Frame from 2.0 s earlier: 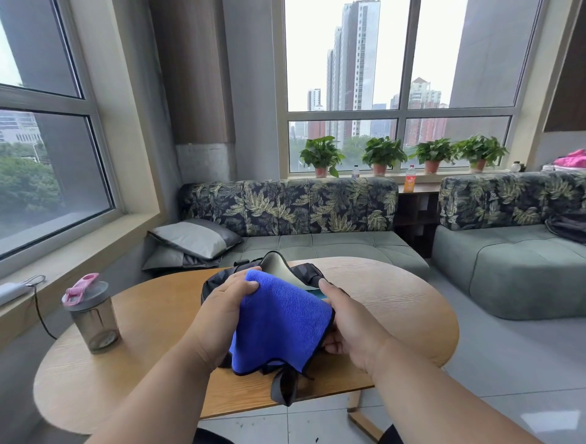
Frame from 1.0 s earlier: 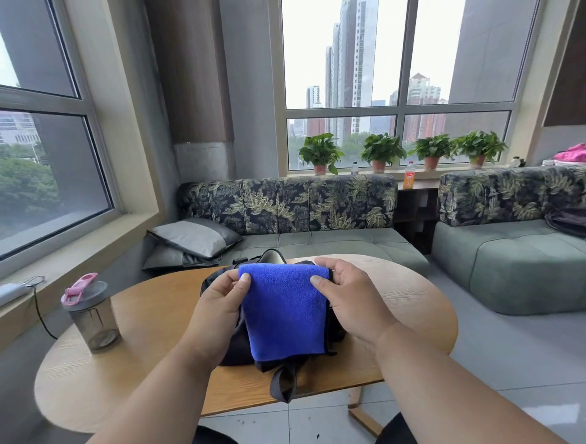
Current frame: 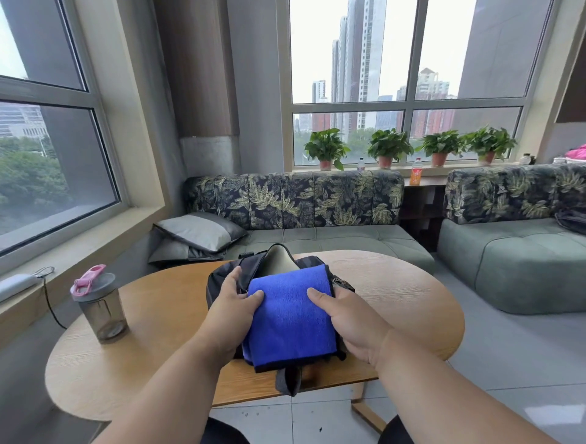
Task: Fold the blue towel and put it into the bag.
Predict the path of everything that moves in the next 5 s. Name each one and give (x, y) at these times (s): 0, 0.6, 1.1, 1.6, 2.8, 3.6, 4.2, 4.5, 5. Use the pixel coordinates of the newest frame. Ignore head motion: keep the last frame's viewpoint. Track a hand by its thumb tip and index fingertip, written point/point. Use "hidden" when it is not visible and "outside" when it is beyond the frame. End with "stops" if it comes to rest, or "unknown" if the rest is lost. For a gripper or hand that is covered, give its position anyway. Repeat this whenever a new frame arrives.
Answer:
blue towel: (291, 317) (293, 319) (291, 317) (285, 310) (289, 286) (264, 298) (253, 296) stops
left hand: (263, 287)/(242, 263) (269, 289)/(276, 278) (277, 326)/(276, 289) (262, 301)/(267, 292) (267, 283)/(257, 280) (240, 295)/(246, 283) (241, 295)/(238, 297) (214, 301)/(212, 285) (128, 287)/(115, 267)
right hand: (310, 291)/(301, 290) (300, 289)/(316, 250) (313, 315)/(304, 279) (306, 310)/(314, 299) (305, 282)/(305, 282) (270, 289)/(281, 284) (325, 290)/(317, 281) (293, 291)/(283, 286) (243, 289)/(238, 288)

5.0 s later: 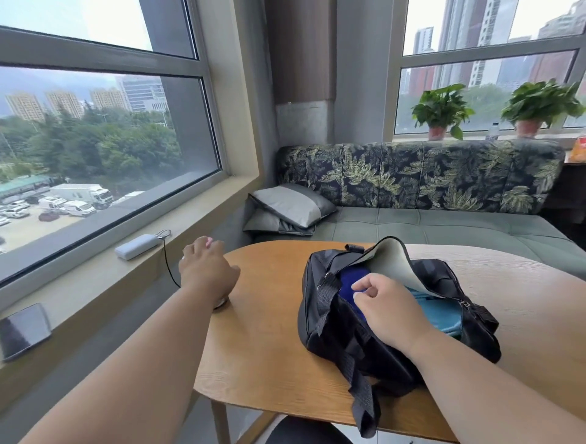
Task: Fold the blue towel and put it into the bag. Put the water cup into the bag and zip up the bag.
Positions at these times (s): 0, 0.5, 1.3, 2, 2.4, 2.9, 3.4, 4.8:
black duffel bag: (394, 322) (389, 313) (394, 319) (408, 328) (406, 327) (418, 323) (423, 327) (424, 323)
shaker cup with gray and pink lid: (214, 279) (212, 276) (321, 231) (469, 243) (461, 255) (474, 276) (473, 288) (490, 286)
left hand: (233, 267)/(221, 244) (223, 262)/(202, 243) (345, 227)/(308, 195) (512, 244)/(460, 209) (492, 254)/(454, 224) (503, 277)/(469, 248) (512, 294)/(478, 265) (465, 266)/(456, 288)
right hand: (359, 295)/(353, 293) (337, 295)/(334, 295) (453, 295)/(445, 283) (492, 301)/(473, 289) (471, 310)/(485, 320) (500, 305)/(509, 316) (482, 318)/(492, 273) (488, 303)/(506, 288)

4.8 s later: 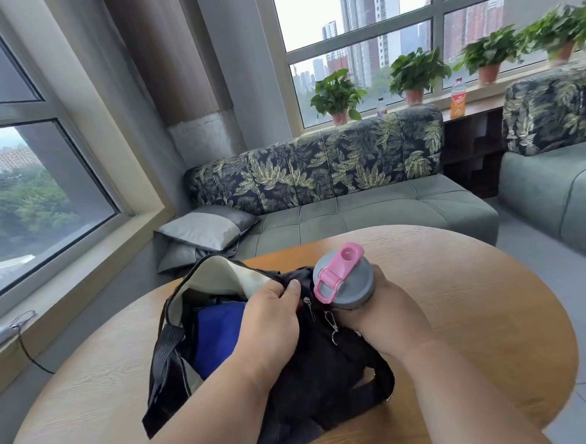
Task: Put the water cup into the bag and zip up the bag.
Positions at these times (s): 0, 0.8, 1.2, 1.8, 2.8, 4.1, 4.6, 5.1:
black duffel bag: (267, 359) (260, 359) (258, 364) (257, 366) (261, 359) (235, 367) (228, 364) (216, 371)
shaker cup with gray and pink lid: (343, 284) (340, 291) (335, 292) (330, 298) stops
left hand: (296, 278)/(289, 307) (290, 290)/(300, 314) (300, 303)/(289, 314) (291, 332)/(298, 320) (301, 319)/(302, 315) (214, 326)/(216, 335) (118, 333)/(124, 338) (88, 356)/(88, 361)
right hand: (335, 308)/(356, 283) (327, 305)/(341, 281) (323, 304)/(347, 247) (308, 321)/(313, 322) (302, 315)/(305, 311) (257, 341)/(262, 326) (289, 312)/(291, 313) (285, 311)/(288, 290)

